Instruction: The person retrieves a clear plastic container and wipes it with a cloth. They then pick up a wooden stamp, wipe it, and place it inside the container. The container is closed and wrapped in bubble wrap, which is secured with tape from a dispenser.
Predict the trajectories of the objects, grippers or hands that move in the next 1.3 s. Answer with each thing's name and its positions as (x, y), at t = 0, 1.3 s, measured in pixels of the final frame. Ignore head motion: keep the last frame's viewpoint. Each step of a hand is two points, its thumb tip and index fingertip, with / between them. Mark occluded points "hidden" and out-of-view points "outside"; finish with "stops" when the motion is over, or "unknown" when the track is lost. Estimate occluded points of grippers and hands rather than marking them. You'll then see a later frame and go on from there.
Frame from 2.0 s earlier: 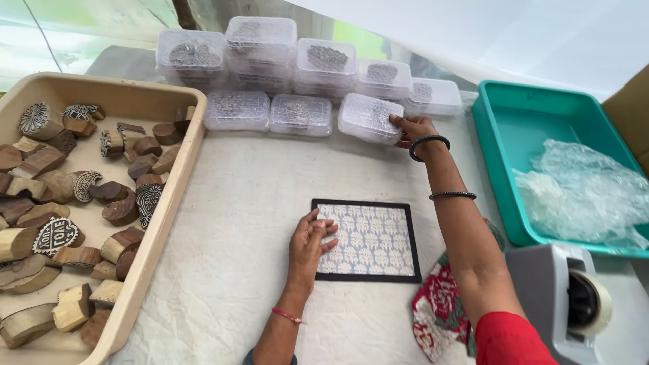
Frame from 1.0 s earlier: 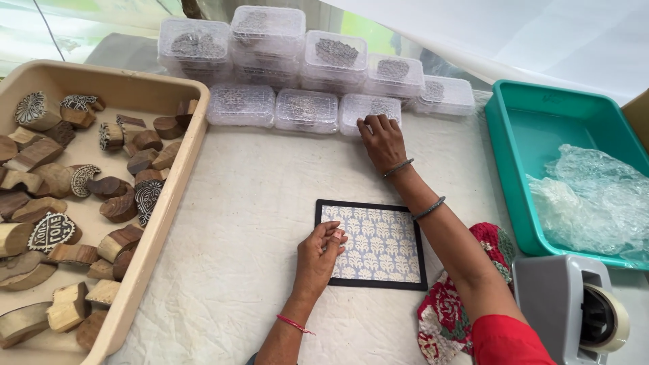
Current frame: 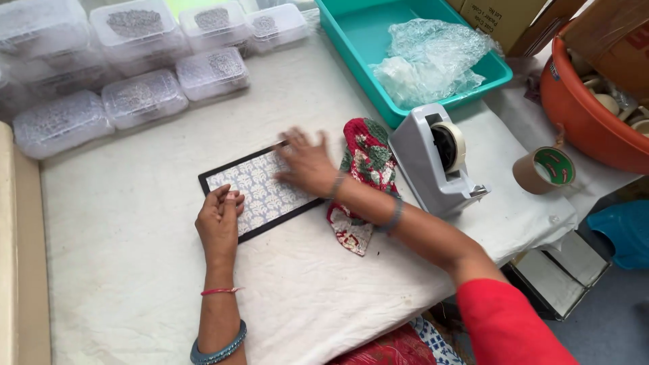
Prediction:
grey tape dispenser: (434, 160) (462, 161)
right hand: (278, 178)/(277, 143) (458, 158)/(470, 113)

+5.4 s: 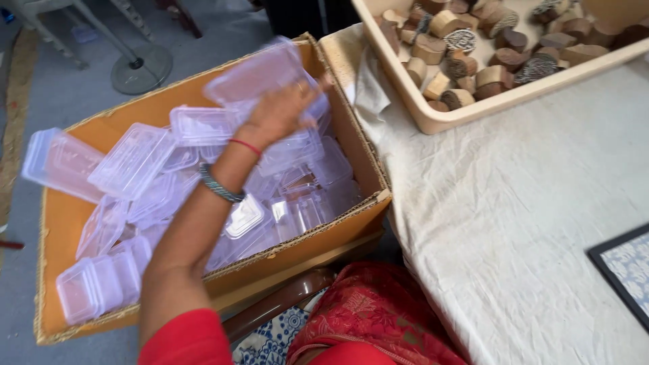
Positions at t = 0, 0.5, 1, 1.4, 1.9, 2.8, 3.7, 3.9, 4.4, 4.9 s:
empty clear hinged plastic container: (239, 215) (245, 206) (310, 128) outside outside outside outside outside outside (647, 316)
empty clear plastic container: (259, 79) (281, 121) hidden hidden hidden hidden hidden hidden hidden hidden
left hand: (312, 128)/(320, 79) (245, 196)/(233, 167) (328, 126)/(315, 103) outside outside outside outside outside outside outside

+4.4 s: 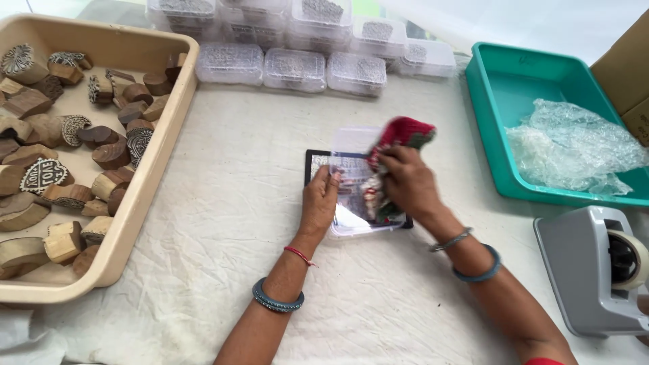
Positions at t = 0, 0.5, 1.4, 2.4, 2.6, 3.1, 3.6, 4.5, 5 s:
red and green floral cloth: (393, 162) (362, 205) (476, 163) (386, 173) (379, 179) (378, 180) (369, 182) (369, 187) (374, 205)
empty clear hinged plastic container: (363, 185) (355, 217) (371, 189) (374, 186) (372, 184) (360, 167) (354, 168) (355, 169) (351, 163)
left hand: (340, 173)/(344, 173) (346, 185)/(342, 173) (337, 172)/(345, 172) (352, 172)/(355, 183) (346, 168)/(355, 179) (331, 162)/(340, 177) (321, 160)/(337, 172) (325, 160)/(337, 171) (324, 164)/(339, 171)
right hand: (390, 174)/(382, 156) (357, 194)/(344, 183) (486, 150)/(481, 154) (387, 146)/(390, 136) (379, 155)/(380, 145) (358, 193)/(361, 180) (363, 207)/(362, 193) (369, 203)/(372, 180) (358, 219)/(366, 217)

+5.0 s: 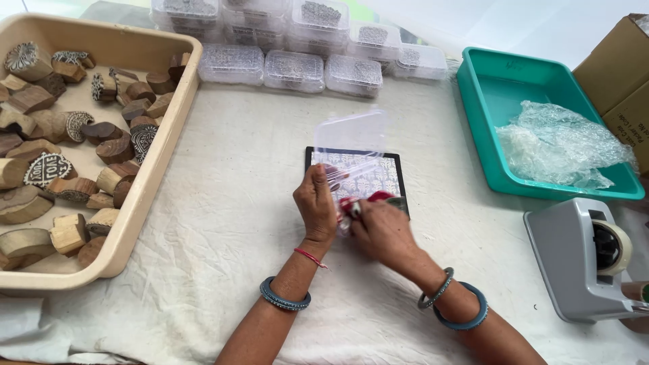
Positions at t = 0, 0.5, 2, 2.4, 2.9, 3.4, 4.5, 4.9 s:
red and green floral cloth: (370, 207) (412, 195) (397, 196) (396, 184) (377, 183) (401, 190) (400, 175) (359, 190)
empty clear hinged plastic container: (348, 165) (313, 157) (353, 169) (338, 163) (327, 168) (333, 157) (378, 222) (360, 225)
left hand: (321, 166)/(336, 174) (268, 163)/(294, 161) (310, 156)/(319, 146) (305, 159)/(317, 160) (318, 174)/(326, 169) (326, 171)/(334, 167) (363, 201)/(365, 188) (354, 190)/(348, 163)
right hand: (354, 221)/(362, 219) (415, 196)/(404, 191) (408, 179)/(392, 171) (375, 209)/(388, 165) (373, 211)/(378, 188) (398, 193)/(397, 184) (411, 187)/(402, 177) (352, 233)/(338, 211)

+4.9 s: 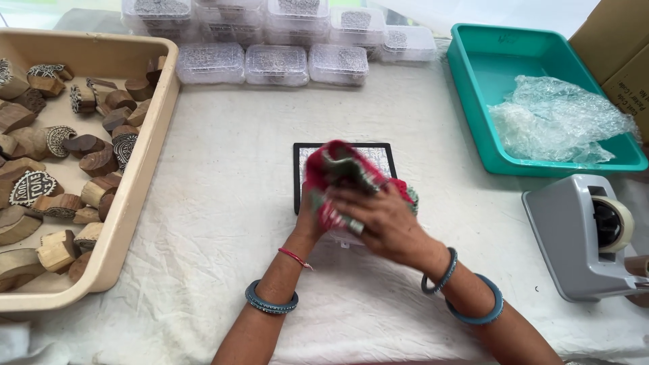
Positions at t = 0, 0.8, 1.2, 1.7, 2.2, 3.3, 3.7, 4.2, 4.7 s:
red and green floral cloth: (350, 182) (370, 182) (376, 189) (378, 180) (397, 187) (367, 182) (443, 164) (397, 156) (410, 159)
empty clear hinged plastic container: (355, 218) (345, 196) (352, 214) (366, 231) (351, 189) (326, 182) (362, 189) (371, 207) (374, 206)
left hand: (347, 183)/(340, 155) (330, 176)/(326, 161) (361, 184)/(334, 145) (368, 201)/(364, 178) (333, 172)/(330, 156) (326, 170)/(322, 156) (346, 169)/(348, 184) (376, 202)/(371, 187) (379, 202)/(376, 189)
right hand: (345, 227)/(329, 205) (365, 204)/(369, 190) (355, 216)/(358, 201) (373, 211)/(364, 200) (398, 174)/(388, 168) (386, 215)/(366, 219) (452, 165)/(446, 153) (386, 193)/(375, 164) (400, 177)/(391, 152)

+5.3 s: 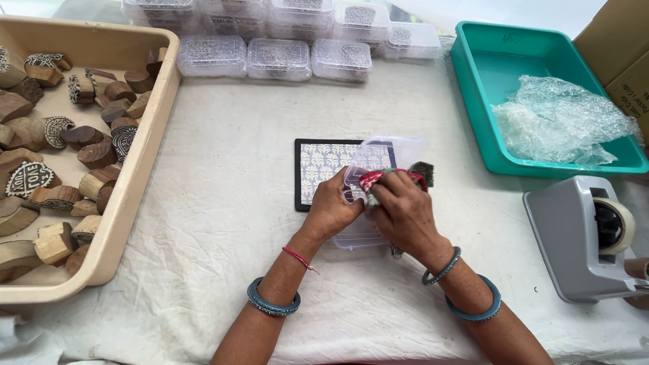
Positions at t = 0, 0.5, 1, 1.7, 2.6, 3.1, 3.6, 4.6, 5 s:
red and green floral cloth: (393, 185) (428, 198) (375, 189) (372, 196) (380, 179) (365, 196) (353, 223) (412, 182) (466, 193)
empty clear hinged plastic container: (375, 193) (366, 182) (354, 162) (366, 166) (317, 153) (357, 176) (347, 163) (316, 145) (343, 143)
left hand: (367, 198)/(363, 179) (345, 169)/(349, 165) (325, 160)/(341, 160) (348, 171)/(350, 159) (275, 151)/(294, 151) (317, 156)/(331, 143) (313, 162)/(312, 137) (281, 147)/(294, 140) (319, 123)/(321, 138)
right hand: (373, 206)/(373, 190) (432, 175)/(430, 168) (361, 192)/(364, 171) (367, 197)/(372, 181) (391, 179)/(386, 161) (399, 174)/(371, 167) (363, 190)/(343, 198) (416, 161)/(418, 165) (416, 179)/(429, 151)

